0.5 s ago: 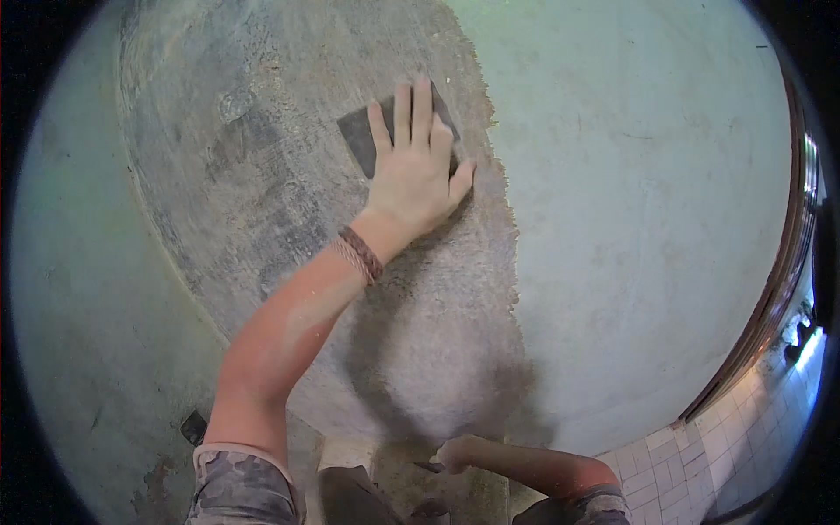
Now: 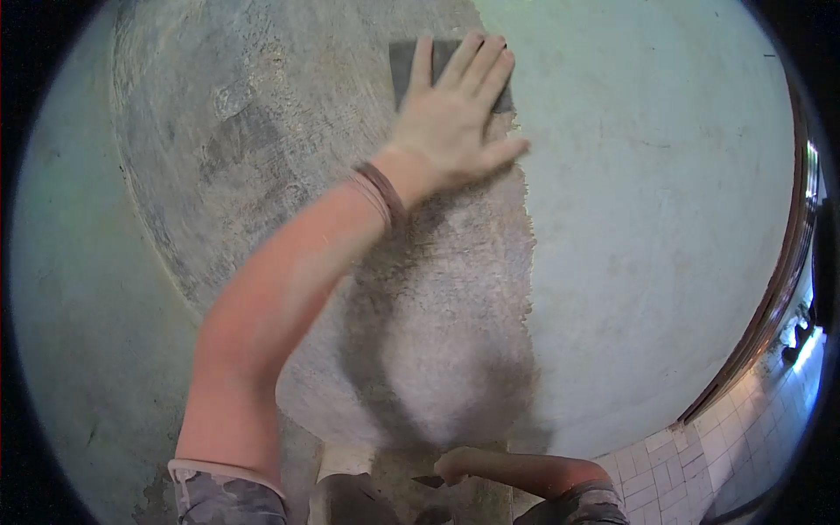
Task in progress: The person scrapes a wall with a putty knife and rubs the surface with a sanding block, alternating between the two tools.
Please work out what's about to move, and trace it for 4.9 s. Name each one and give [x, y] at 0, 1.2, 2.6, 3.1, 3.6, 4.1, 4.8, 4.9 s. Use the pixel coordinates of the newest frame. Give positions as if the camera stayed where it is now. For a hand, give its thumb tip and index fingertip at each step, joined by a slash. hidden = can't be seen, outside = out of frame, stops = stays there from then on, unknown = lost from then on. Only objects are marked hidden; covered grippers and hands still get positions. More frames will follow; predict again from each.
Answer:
dark gray sanding pad: [450, 79] [438, 77] [445, 153] [473, 267] [487, 368] [481, 362] [454, 80] [454, 165]
metal putty knife: [432, 480] [577, 240] [607, 233] [611, 239] [608, 264] [597, 255] [582, 245] [583, 244]
left hand: [514, 111]/[489, 26] [517, 131]/[493, 61] [531, 168]/[499, 96] [530, 305]/[517, 248] [524, 376]/[524, 336] [514, 367]/[508, 326] [527, 119]/[494, 46] [517, 184]/[494, 107]
right hand: [452, 481]/[449, 479] [581, 280]/[593, 238] [611, 264]/[619, 237] [610, 263]/[619, 236] [613, 261]/[617, 236] [605, 261]/[605, 236] [580, 274]/[590, 250] [585, 275]/[594, 250]

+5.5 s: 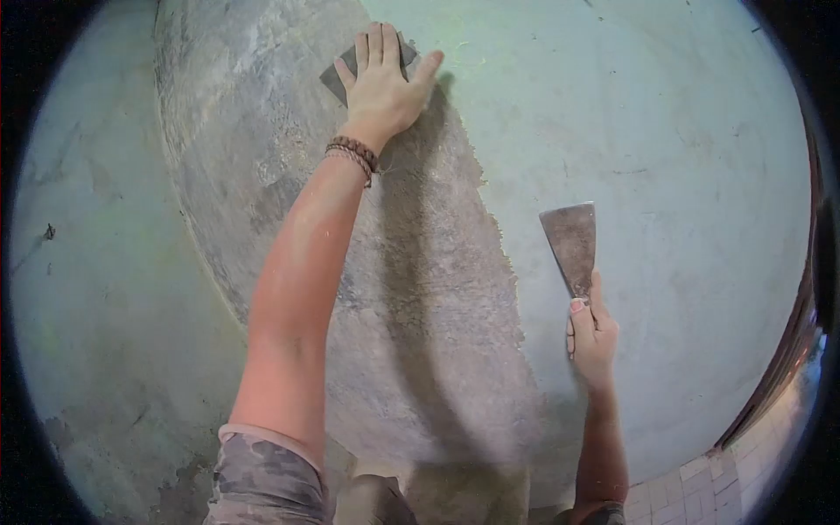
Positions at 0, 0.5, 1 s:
dark gray sanding pad: [370, 71] [406, 153] [419, 201]
left hand: [444, 78]/[393, 35] [484, 193]/[442, 118] [478, 241]/[454, 173]

